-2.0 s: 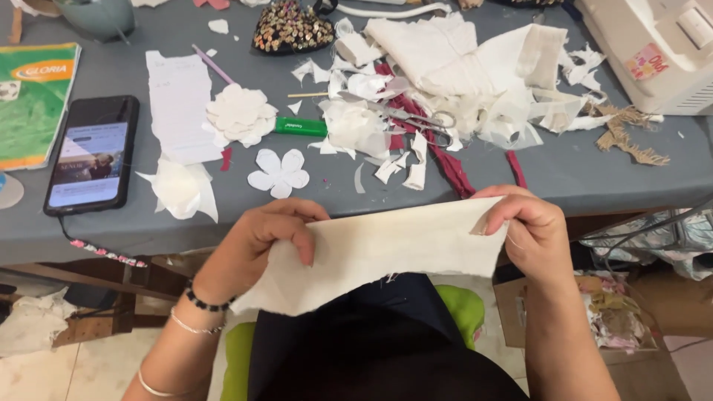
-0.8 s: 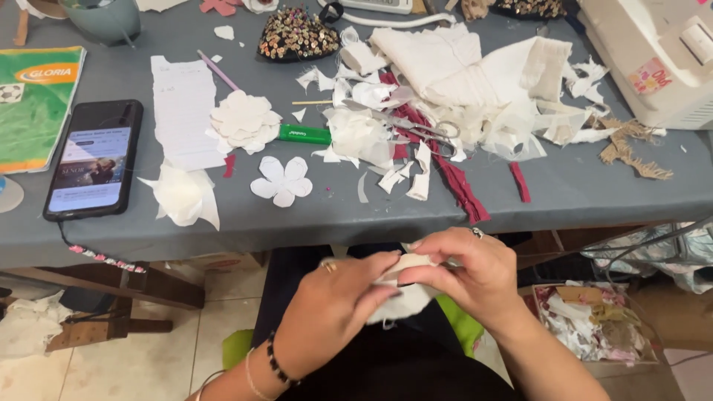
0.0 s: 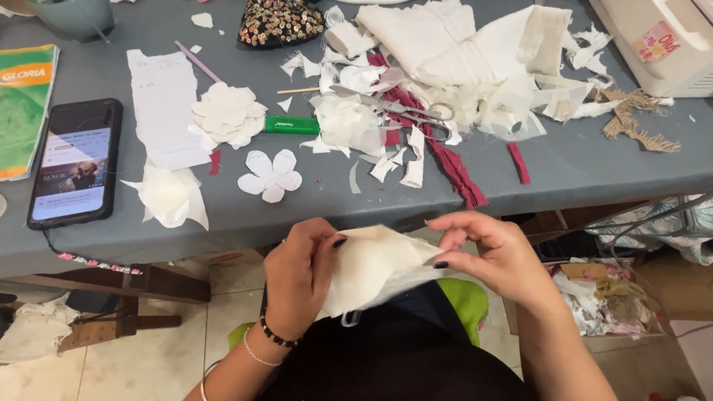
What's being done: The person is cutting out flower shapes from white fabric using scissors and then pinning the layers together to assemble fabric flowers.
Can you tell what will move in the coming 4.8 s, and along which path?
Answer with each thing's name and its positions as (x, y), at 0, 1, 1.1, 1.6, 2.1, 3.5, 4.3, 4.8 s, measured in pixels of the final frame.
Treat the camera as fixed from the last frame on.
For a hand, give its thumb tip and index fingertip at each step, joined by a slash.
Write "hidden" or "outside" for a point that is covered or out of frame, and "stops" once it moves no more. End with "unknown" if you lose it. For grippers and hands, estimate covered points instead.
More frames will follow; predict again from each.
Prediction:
large cream fabric piece: (377, 267) (380, 262) (384, 265) (403, 286) (454, 181) (418, 168) (416, 164) (453, 154)
white paper flower template: (271, 175) (271, 175) (271, 175) (271, 175) (271, 175) (369, 137) (376, 128) hidden
left hand: (332, 240)/(334, 237) (372, 252)/(366, 215) (371, 244)/(375, 233) (401, 267)/(403, 258) (402, 262)/(417, 242) (355, 140)/(340, 141) (361, 131)/(350, 118) (376, 182)/(409, 176)
right hand: (437, 264)/(428, 230) (422, 249)/(427, 240) (424, 250)/(429, 242) (431, 249)/(427, 245) (408, 107)/(410, 99) (367, 103)/(362, 106) (375, 99)/(364, 89) (454, 101)/(434, 110)

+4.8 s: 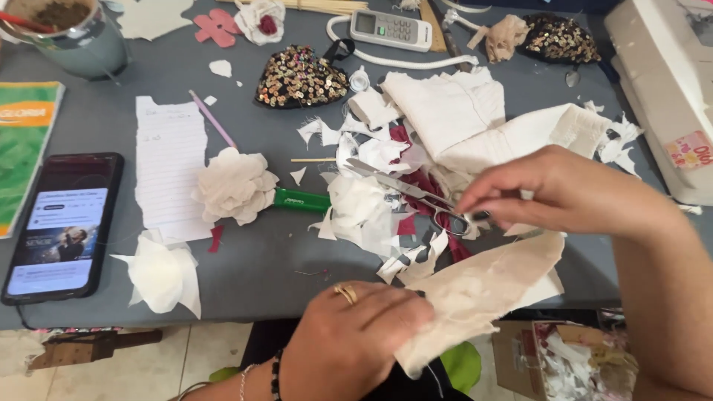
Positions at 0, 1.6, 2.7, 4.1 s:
large cream fabric piece: (479, 292) (419, 152) (357, 209) (341, 206)
white paper flower template: hidden (357, 168) (321, 253) (318, 284)
left hand: (389, 307)/(426, 307) (361, 158)/(359, 125) (312, 273)/(320, 248) (314, 283)/(285, 301)
right hand: (482, 211)/(457, 210) (580, 166)/(587, 148) (356, 324)/(335, 312) (320, 274)/(313, 275)

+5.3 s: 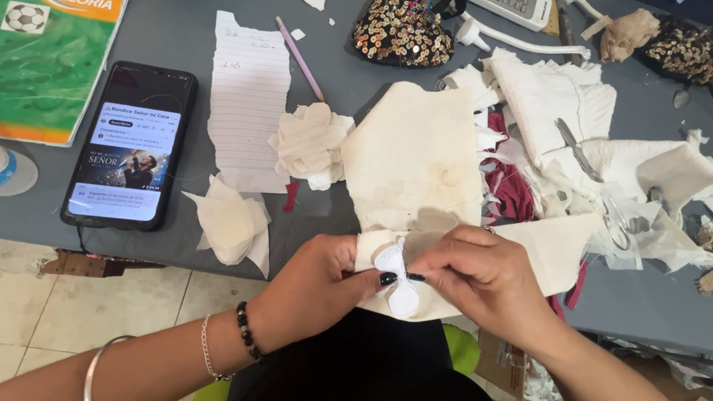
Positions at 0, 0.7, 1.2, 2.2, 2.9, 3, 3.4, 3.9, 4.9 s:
large cream fabric piece: (440, 200) (432, 219) (438, 217) (445, 213) (440, 232) (439, 231) (436, 227) (434, 231) (417, 243)
white paper flower template: (399, 278) (381, 282) (387, 287) (401, 286) (405, 296) (405, 296) (400, 299) (401, 312) (376, 322)
metal scissors: (597, 184) (597, 184) (610, 186) outside (451, 375) (454, 372) (448, 366) (441, 360) (418, 353)
pink-headed pin: hidden (398, 270) (406, 272) (420, 275) (430, 287) (429, 288) (425, 289) (424, 305) (403, 323)
left hand: (389, 277)/(379, 292) (369, 278)/(372, 265) (387, 288)/(386, 253) (412, 308)/(406, 265) (417, 321)/(406, 273) (415, 321)/(406, 276) (412, 323)/(404, 277) (410, 333)/(415, 299) (390, 322)/(396, 305)
right hand: (421, 272)/(410, 266) (491, 323)/(471, 300) (626, 244)/(626, 209) (706, 300)/(668, 297) outside outside outside (437, 393)/(433, 393) (425, 382)/(423, 385)

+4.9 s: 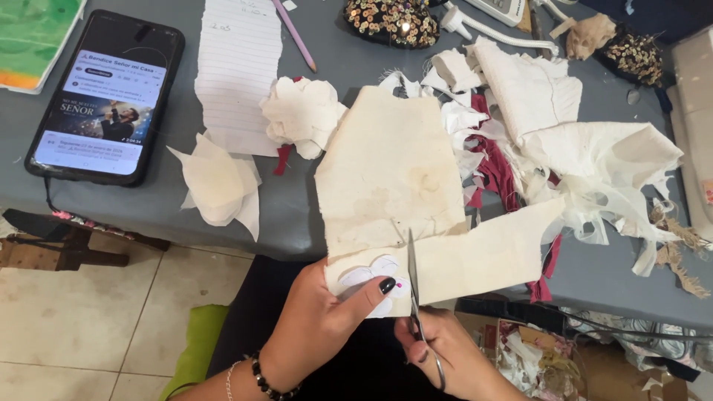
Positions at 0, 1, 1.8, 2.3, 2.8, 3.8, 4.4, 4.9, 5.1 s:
large cream fabric piece: (412, 206) (404, 205) (381, 190) (383, 189) (385, 192) (369, 184) (377, 201) (525, 141) (604, 114)
white paper flower template: (372, 285) (360, 292) (343, 290) (343, 291) (343, 299) (331, 299) (329, 318) (306, 311) (382, 261)
metal scissors: (416, 312) (459, 320) (457, 269) (439, 262) (434, 267) (399, 253) (433, 212) (633, 107) (703, 77)
pink-headed pin: (399, 285) (384, 289) (364, 285) (365, 291) (365, 299) (351, 304) (352, 326) (328, 319) (405, 270)
small folded cream fabric square: hidden hidden hidden hidden hidden hidden (334, 315) (309, 311) (381, 265)
left hand: (387, 283)/(390, 269) (360, 266)/(363, 286) (345, 261)/(324, 291) (343, 266)/(345, 286) (341, 270)/(360, 274) (338, 262)/(274, 293) (320, 279)/(342, 279) (294, 278)/(305, 275) (378, 229)/(386, 237)
right hand: (421, 343)/(414, 355) (483, 366)/(497, 375) (464, 306)/(496, 290) (454, 306)/(461, 277) (450, 311)/(470, 280) (427, 305)/(450, 267) (440, 258)/(424, 192) (582, 163)/(582, 156) (671, 115)/(672, 107)

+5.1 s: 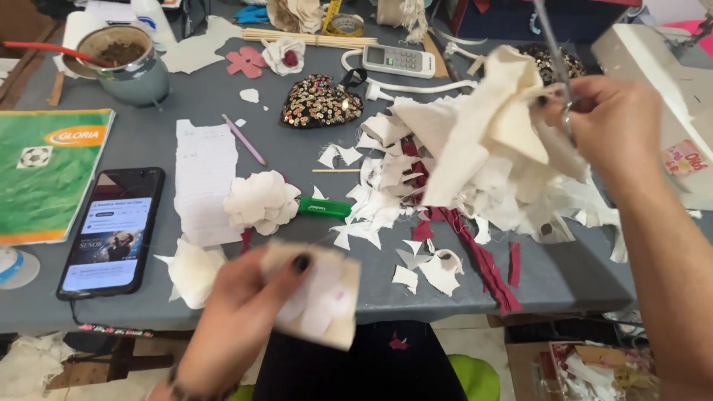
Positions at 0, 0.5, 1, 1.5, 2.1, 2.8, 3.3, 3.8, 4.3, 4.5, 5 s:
large cream fabric piece: (496, 123) (497, 151) (497, 151) (497, 151) (497, 151) (494, 148) (469, 142) (461, 142) stops
white paper flower template: (315, 292) (384, 135) (392, 137) (392, 167) (386, 136) (347, 112) (275, 63) (306, 74) (356, 107) (354, 103) (385, 126)
metal scissors: (559, 72) (445, 67) (448, 94) (428, 134) (447, 96) (472, 87) (510, 65) (417, 159) (418, 139) (425, 128) (479, 101)
pink-headed pin: (338, 295) (406, 126) (412, 126) (389, 128) (360, 131) (324, 126) (253, 80) (294, 105) (329, 126) (327, 112) (309, 101)
small folded cream fabric square: (315, 295) (384, 133) (390, 133) (390, 162) (386, 135) (350, 110) (282, 72) (307, 75) (356, 106) (355, 101) (383, 121)
left hand: (302, 266)/(319, 272) (370, 99)/(374, 117) (353, 117)/(360, 142) (399, 166)/(387, 121) (377, 134)/(368, 123) (371, 115)/(364, 100) (288, 68)/(282, 53) (314, 80)/(308, 63) (354, 114)/(357, 88) (358, 108)/(358, 94) (376, 124)/(377, 136)
right hand: (550, 107)/(550, 101) (421, 105)/(429, 130) (413, 136)/(421, 135) (419, 164)/(423, 153) (413, 144)/(420, 151) (429, 129)/(436, 137) (477, 100)/(485, 107) (470, 147)/(429, 190) (446, 148)/(414, 194) (443, 139)/(425, 190) (409, 142)/(413, 141)

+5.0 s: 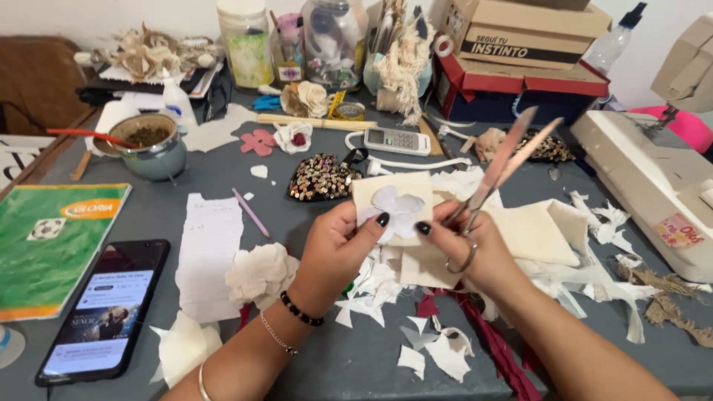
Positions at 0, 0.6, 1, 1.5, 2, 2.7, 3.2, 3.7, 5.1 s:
white paper flower template: (396, 212) (317, 156) (350, 169) (373, 187) (371, 185) (360, 179) (359, 177) (370, 202) (370, 237)
metal scissors: (485, 189) (542, 148) (400, 255) (397, 246) (399, 252) (400, 247) (403, 246) (413, 239) (403, 254)
pink-headed pin: (323, 191) (303, 180) (333, 193) (355, 214) (354, 213) (344, 206) (343, 204) (376, 227) (388, 255)
small folded cream fabric square: (393, 207) (319, 148) (349, 163) (368, 179) (367, 179) (356, 174) (357, 174) (364, 197) (363, 225)
left hand: (388, 213)/(388, 224) (320, 177)/(317, 153) (352, 195)/(346, 174) (370, 213)/(363, 192) (369, 212)/(363, 193) (361, 206)/(353, 184) (360, 206)/(353, 179) (365, 208)/(348, 171) (377, 213)/(376, 221)
right hand: (418, 226)/(423, 224) (566, 154)/(499, 187) (396, 293)/(409, 293) (390, 283)/(398, 286) (393, 283)/(401, 288) (396, 280)/(406, 290) (399, 278)/(405, 290) (411, 276)/(414, 283) (397, 284)/(415, 296)

